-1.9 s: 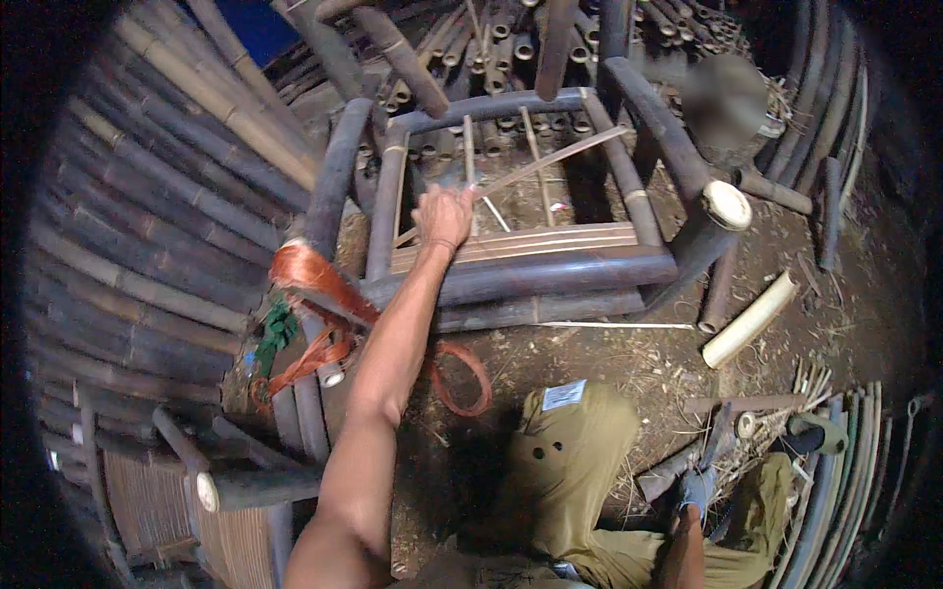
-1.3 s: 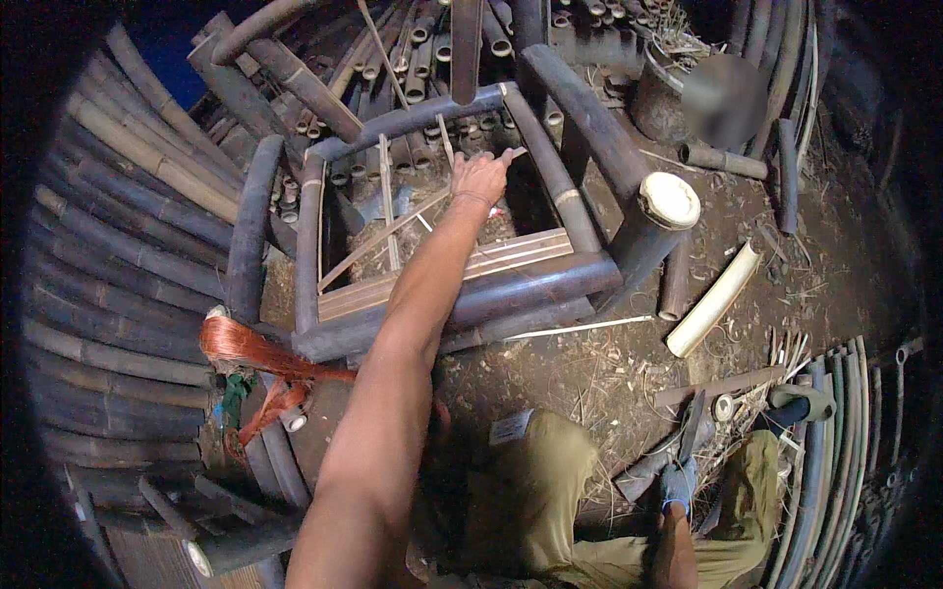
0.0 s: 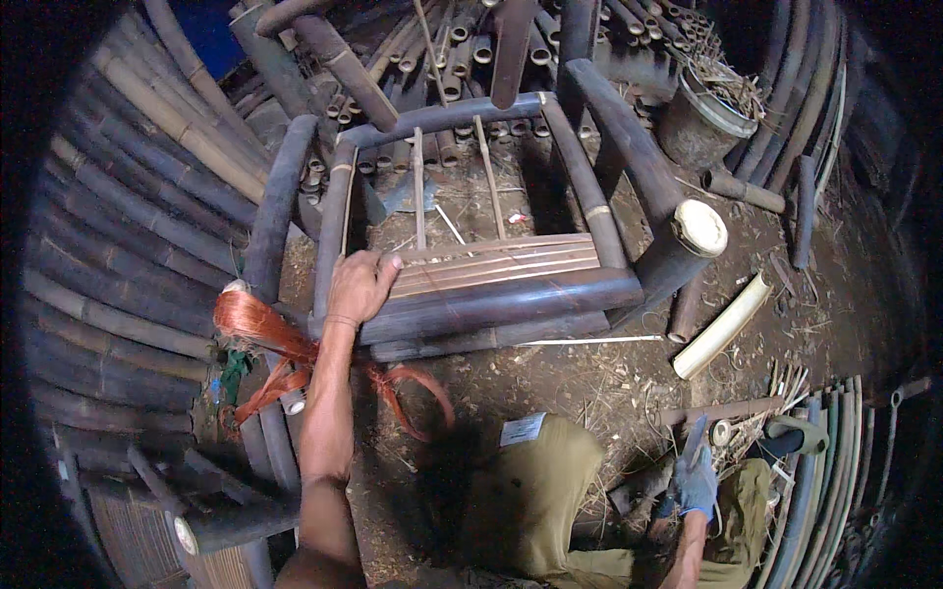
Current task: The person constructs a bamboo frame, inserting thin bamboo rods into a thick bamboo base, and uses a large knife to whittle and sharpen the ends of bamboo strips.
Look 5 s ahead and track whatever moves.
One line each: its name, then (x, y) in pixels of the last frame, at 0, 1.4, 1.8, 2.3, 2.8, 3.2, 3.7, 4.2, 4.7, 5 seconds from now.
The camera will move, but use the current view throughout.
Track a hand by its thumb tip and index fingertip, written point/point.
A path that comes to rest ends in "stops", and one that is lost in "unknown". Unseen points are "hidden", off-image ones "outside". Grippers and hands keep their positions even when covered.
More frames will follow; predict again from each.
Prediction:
thin brown bamboo slat: (474, 247) (478, 261) (465, 262) (445, 257) (448, 254) (430, 257) (440, 256) (482, 244) stops
large knife with wooden handle: (691, 449) hidden (656, 487) stops
left hand: (401, 257)/(383, 252) (522, 242)/(525, 239) (506, 221)/(514, 229) (511, 239)/(504, 244) (512, 244)/(505, 252) (473, 244)/(480, 245) (504, 249)/(504, 253) (441, 283)/(455, 276) (398, 182)/(400, 183) (411, 244)/(415, 241)
right hand: (678, 461)/(709, 441) (543, 233)/(544, 234) (515, 235)/(518, 224) (846, 354)/(862, 335) (544, 267)/(559, 261) (580, 134)/(556, 159) (579, 350)/(588, 373) (755, 383)/(775, 377) (562, 203)/(567, 205) (474, 226)/(482, 227)

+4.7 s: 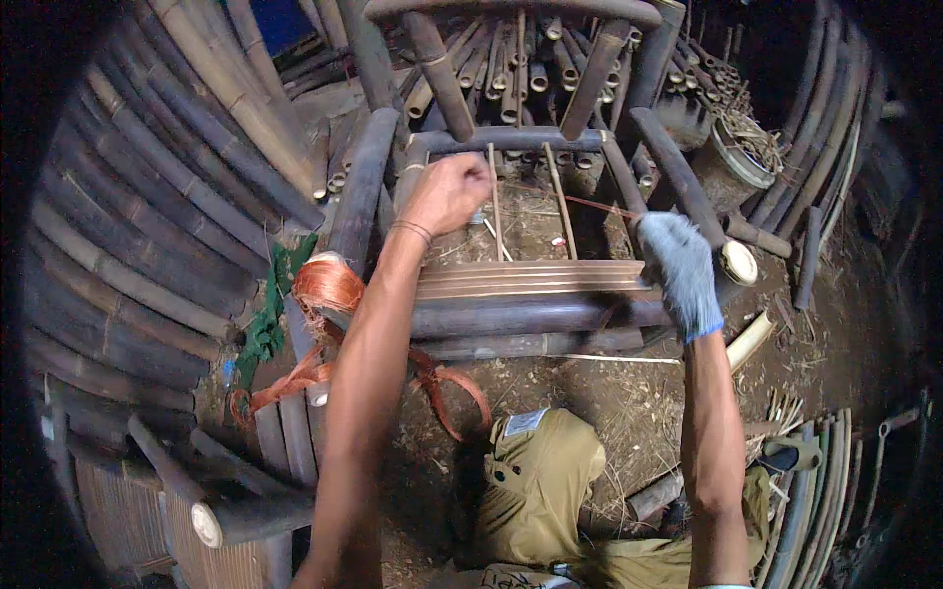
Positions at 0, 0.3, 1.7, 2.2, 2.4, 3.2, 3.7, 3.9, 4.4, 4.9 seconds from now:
large knife with wooden handle: (678, 509) (678, 509) (678, 509) (678, 509) (678, 509) (678, 509) (710, 474) (705, 466) (684, 475) (698, 470)
flat bamboo strip with brown skin: (757, 428) (757, 428) (757, 428) (757, 428) (757, 428) (757, 428) (757, 428) (757, 428) (757, 428) (731, 419)
thin orange twine strand: (582, 202) hidden hidden hidden (563, 315) hidden hidden hidden hidden hidden
left hand: (492, 191)/(491, 192) (466, 252)/(467, 250) (601, 343)/(595, 336) (498, 240)/(495, 233) (487, 253)/(473, 265) (525, 256)/(524, 239) (576, 236)/(567, 238) (646, 330)/(629, 321) (678, 425)/(672, 423) (656, 439)/(655, 433)
right hand: (638, 230)/(635, 232) (533, 242)/(538, 244) (776, 270)/(756, 271) (607, 175)/(587, 179) (592, 194)/(585, 212) (640, 391)/(619, 401) (677, 503)/(684, 507) (674, 499)/(684, 503) (657, 517)/(661, 517) (665, 512)/(678, 506)

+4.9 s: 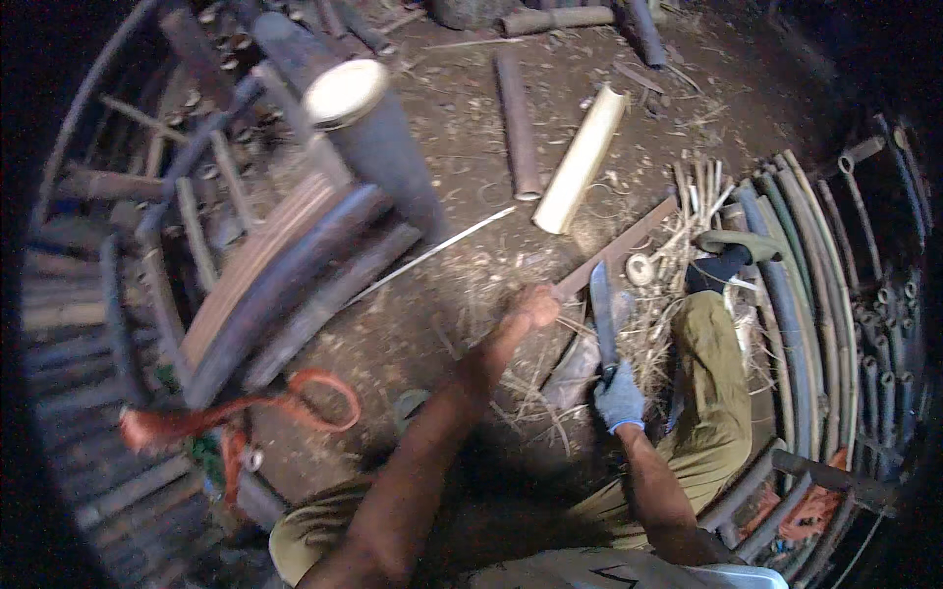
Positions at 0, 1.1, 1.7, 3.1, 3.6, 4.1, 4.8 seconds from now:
large knife with wooden handle: (606, 331) outside outside outside outside outside outside
flat bamboo strip with brown skin: (616, 249) (537, 572) (586, 551) hidden (630, 438) (622, 481) (652, 544)
left hand: (552, 303)/(551, 293) (649, 453)/(645, 366) (545, 389)/(537, 356) (800, 500)/(833, 426) (653, 307)/(657, 272) (591, 345)/(585, 304) (591, 394)/(603, 378)
right hand: (607, 383)/(622, 366) (572, 429)/(592, 371) (637, 496)/(661, 446) (603, 494)/(624, 472) (664, 376)/(682, 365) (637, 469)/(653, 438) (602, 510)/(632, 480)

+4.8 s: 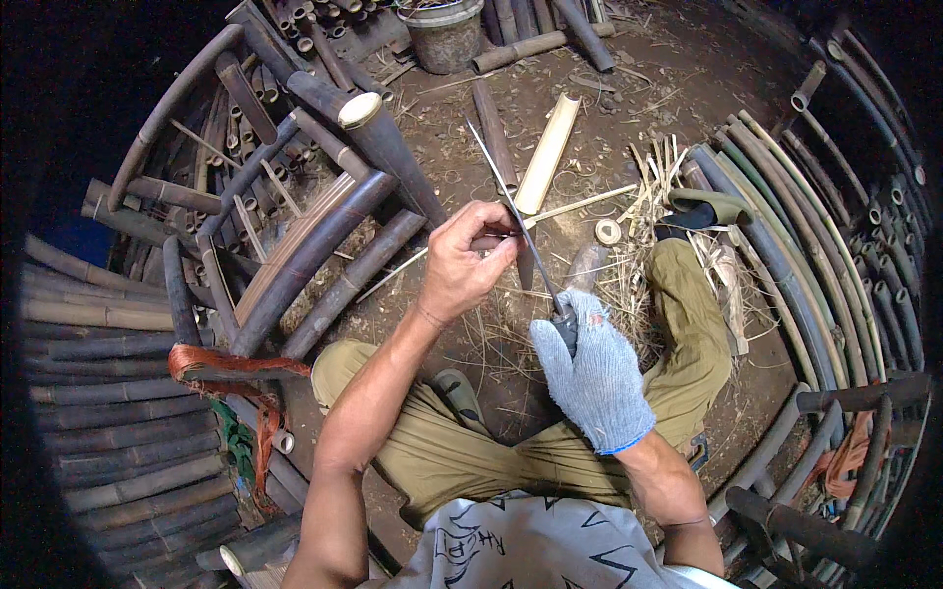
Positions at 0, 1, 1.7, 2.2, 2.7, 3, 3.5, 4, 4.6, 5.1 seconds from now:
large knife with wooden handle: (530, 247) (560, 213) (599, 216) (458, 311) (535, 192) (551, 185) (516, 241) (476, 284) (624, 145) (492, 269)
flat bamboo strip with brown skin: (525, 259) (517, 236) (448, 214) (457, 209) (488, 306) (488, 322) (465, 257) (465, 233) (451, 311) (487, 288)
left hand: (511, 241)/(511, 223) (607, 148)/(577, 119) (379, 302)/(384, 302) (446, 331)/(454, 340) (452, 424)/(456, 399) (436, 457)/(440, 433) (447, 345)/(463, 328) (458, 330)/(461, 303) (412, 446)/(436, 426) (455, 361)/(482, 332)
right hand: (538, 329)/(565, 310) (584, 259)/(607, 250) (605, 272)/(620, 248) (494, 344)/(527, 327) (558, 236)/(586, 239) (570, 233)/(593, 233) (550, 289)/(575, 284) (503, 321)/(535, 313) (632, 189)/(642, 211) (515, 314)/(549, 300)

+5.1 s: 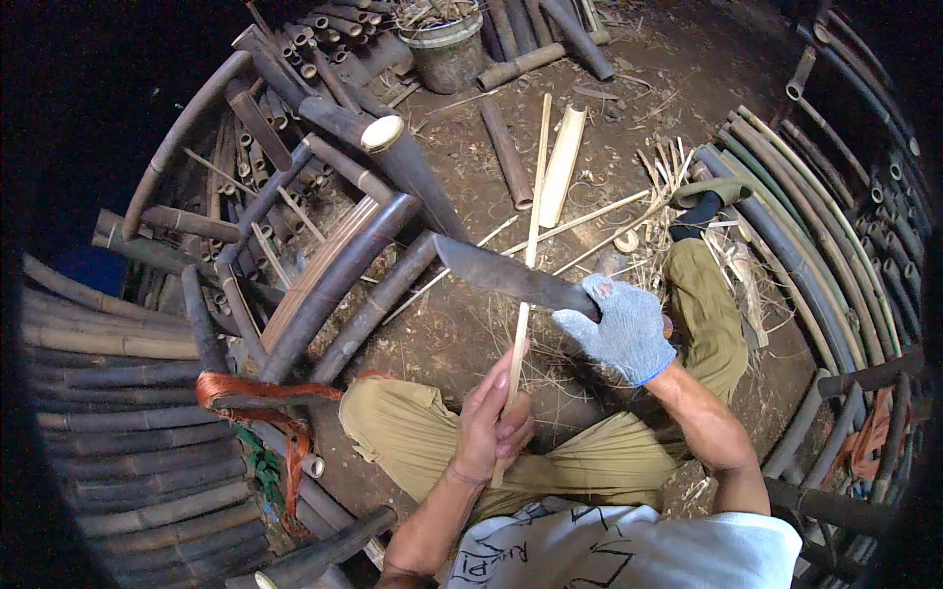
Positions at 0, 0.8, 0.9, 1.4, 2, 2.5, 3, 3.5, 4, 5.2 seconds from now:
large knife with wooden handle: (526, 283) (495, 337) (501, 324) (590, 193) (534, 276) (589, 189) (500, 338) (615, 179) (516, 310) (519, 278)
flat bamboo strip with brown skin: (525, 302) (504, 269) (512, 274) (532, 361) (319, 340) (519, 362) (498, 315) (491, 372) (502, 339) (498, 359)
left hand: (500, 374)/(522, 344) (490, 362)/(502, 341) (500, 365)/(510, 341) (489, 473)/(501, 445) (467, 357)/(467, 339) (504, 403)/(522, 391) (493, 387)/(493, 366) (474, 461)/(483, 443) (494, 388)/(496, 361) (472, 416)/(494, 390)
right hand: (553, 325)/(582, 308) (538, 360)/(569, 340) (539, 356)/(570, 337) (614, 239)/(631, 248) (534, 322)/(546, 347) (568, 231)/(580, 240) (534, 355)/(566, 338) (617, 230)/(635, 243) (544, 343)/(570, 326) (543, 312)/(577, 298)

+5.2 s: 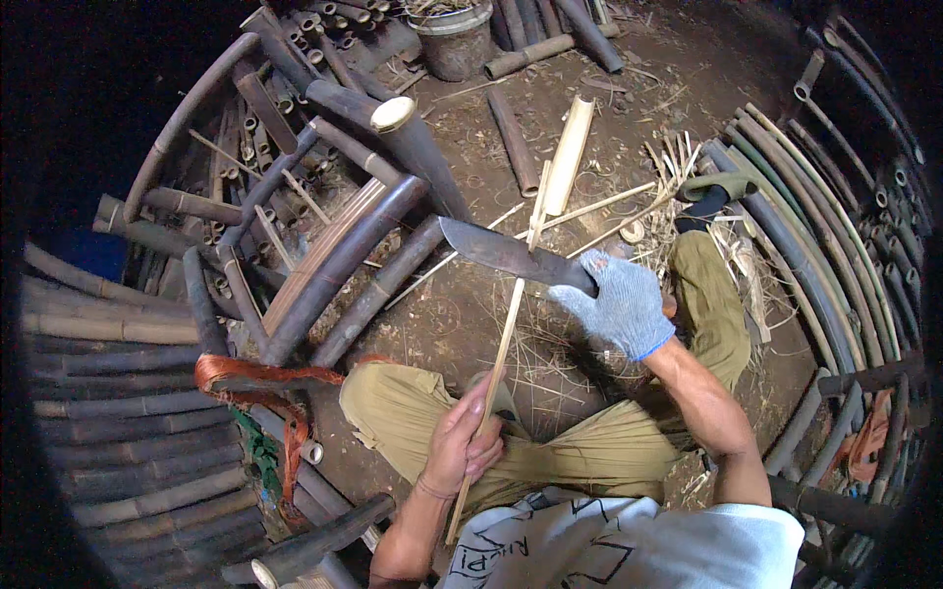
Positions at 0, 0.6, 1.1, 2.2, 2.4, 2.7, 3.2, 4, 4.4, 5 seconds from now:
large knife with wooden handle: (528, 261) (479, 352) (652, 159) (529, 165) (528, 148) (566, 217) (600, 285) (605, 296) (637, 276) (652, 294)
flat bamboo strip with brown skin: (505, 342) (499, 307) (511, 366) (343, 248) (340, 223) (324, 229) (296, 228) (298, 238) (316, 253) (320, 249)
left hand: (477, 399)/(501, 373) (485, 371)/(502, 354) (471, 448)/(490, 428) (396, 239)/(377, 229) (340, 220)/(340, 229) (326, 213)/(331, 226) (304, 206)/(297, 210) (332, 174)/(334, 178) (369, 185)/(360, 201) (286, 288)/(281, 301)
right hand: (551, 295)/(585, 283) (520, 367)/(555, 343) (643, 207)/(650, 220) (514, 222)/(515, 231) (508, 203)/(504, 210) (557, 252)/(552, 258) (590, 309)/(596, 318) (600, 332)/(601, 340) (629, 305)/(631, 312) (648, 323)/(649, 330)

